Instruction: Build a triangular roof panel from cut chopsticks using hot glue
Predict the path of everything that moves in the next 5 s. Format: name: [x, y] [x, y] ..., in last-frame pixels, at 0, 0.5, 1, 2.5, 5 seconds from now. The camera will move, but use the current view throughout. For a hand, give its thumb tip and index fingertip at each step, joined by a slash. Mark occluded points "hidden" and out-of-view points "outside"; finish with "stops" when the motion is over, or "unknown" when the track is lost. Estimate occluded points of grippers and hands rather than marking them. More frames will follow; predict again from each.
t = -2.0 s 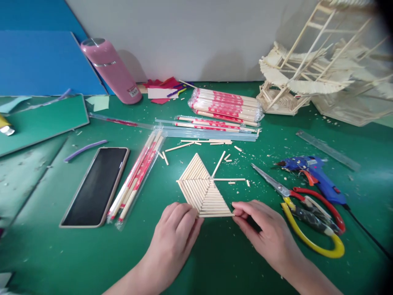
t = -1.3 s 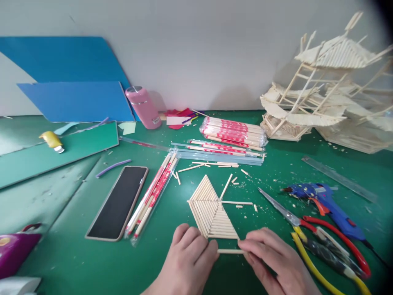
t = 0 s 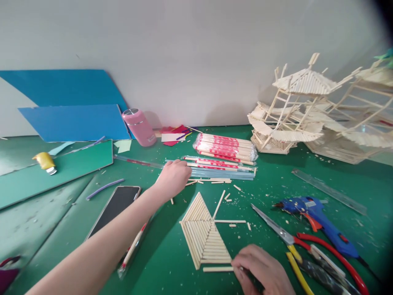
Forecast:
short cut chopstick piece: [219, 270] [219, 270] [218, 270] [223, 279] [223, 279]
clear and red chopstick wrapper: [218, 162] [218, 162] [218, 162] [220, 162] [236, 264]
left hand: [188, 173]/[186, 180] [184, 178]/[184, 182] [187, 185]/[185, 188] [196, 166]/[197, 158] [209, 278]/outside

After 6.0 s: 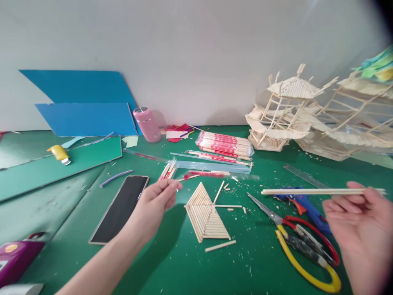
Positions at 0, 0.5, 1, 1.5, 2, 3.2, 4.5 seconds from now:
long wooden chopstick: [322, 193] [297, 189] [227, 189] [235, 243] [230, 243] [268, 230] [247, 243]
long wooden chopstick: [322, 190] [297, 186] [224, 190] [230, 243] [223, 243] [196, 178] [196, 178]
left hand: [180, 183]/[183, 190] [206, 165]/[206, 161] [227, 175]/[240, 177] [246, 230]/[252, 250] [237, 227]/[242, 246] [212, 253]/[215, 255] [203, 243]/[206, 240]
right hand: [354, 189]/[355, 188] [337, 191]/[331, 189] [277, 205]/[267, 199] [234, 215]/[235, 232] [232, 213]/[240, 233] [248, 225]/[244, 224] [228, 244]/[220, 243]

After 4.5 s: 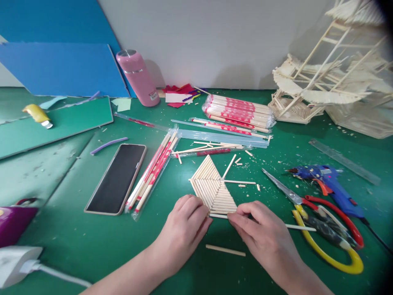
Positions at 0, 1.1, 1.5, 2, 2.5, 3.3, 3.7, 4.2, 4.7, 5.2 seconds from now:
long wooden chopstick: [261, 222] [260, 219] [259, 218] [257, 217] stops
left hand: [208, 218]/[212, 216] [211, 216]/[215, 218] [211, 219]/[216, 224] [211, 215]/[213, 214] stops
right hand: [237, 221]/[227, 219] [235, 219]/[226, 218] [237, 218]/[228, 215] [248, 217]/[240, 216] stops

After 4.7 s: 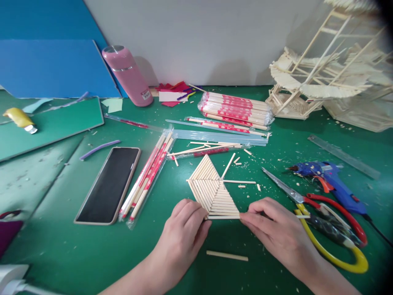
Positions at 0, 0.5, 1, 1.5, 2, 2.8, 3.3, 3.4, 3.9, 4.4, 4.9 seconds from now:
right hand: [250, 219]/[242, 222] [250, 220]/[242, 222] [249, 219]/[241, 219] [250, 218]/[239, 218] [249, 217]/[240, 219] [250, 215]/[242, 214] [249, 215]/[240, 213] [248, 215]/[239, 213] [249, 214]/[239, 213] [250, 217]/[241, 216] [251, 218]/[243, 221]

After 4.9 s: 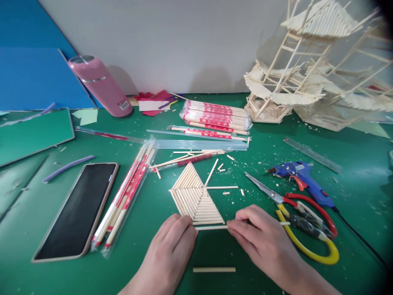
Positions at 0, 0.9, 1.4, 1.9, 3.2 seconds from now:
long wooden chopstick: [243, 226] [241, 223] [241, 223] [240, 222] [247, 270]
left hand: [191, 238]/[200, 237] [192, 235]/[200, 237] [192, 235]/[199, 237] [192, 237]/[199, 238] [218, 280]/[220, 278]
right hand: [236, 227]/[229, 231] [234, 226]/[228, 227] [233, 227]/[227, 228] [233, 226]/[227, 228] [233, 272]/[229, 279]

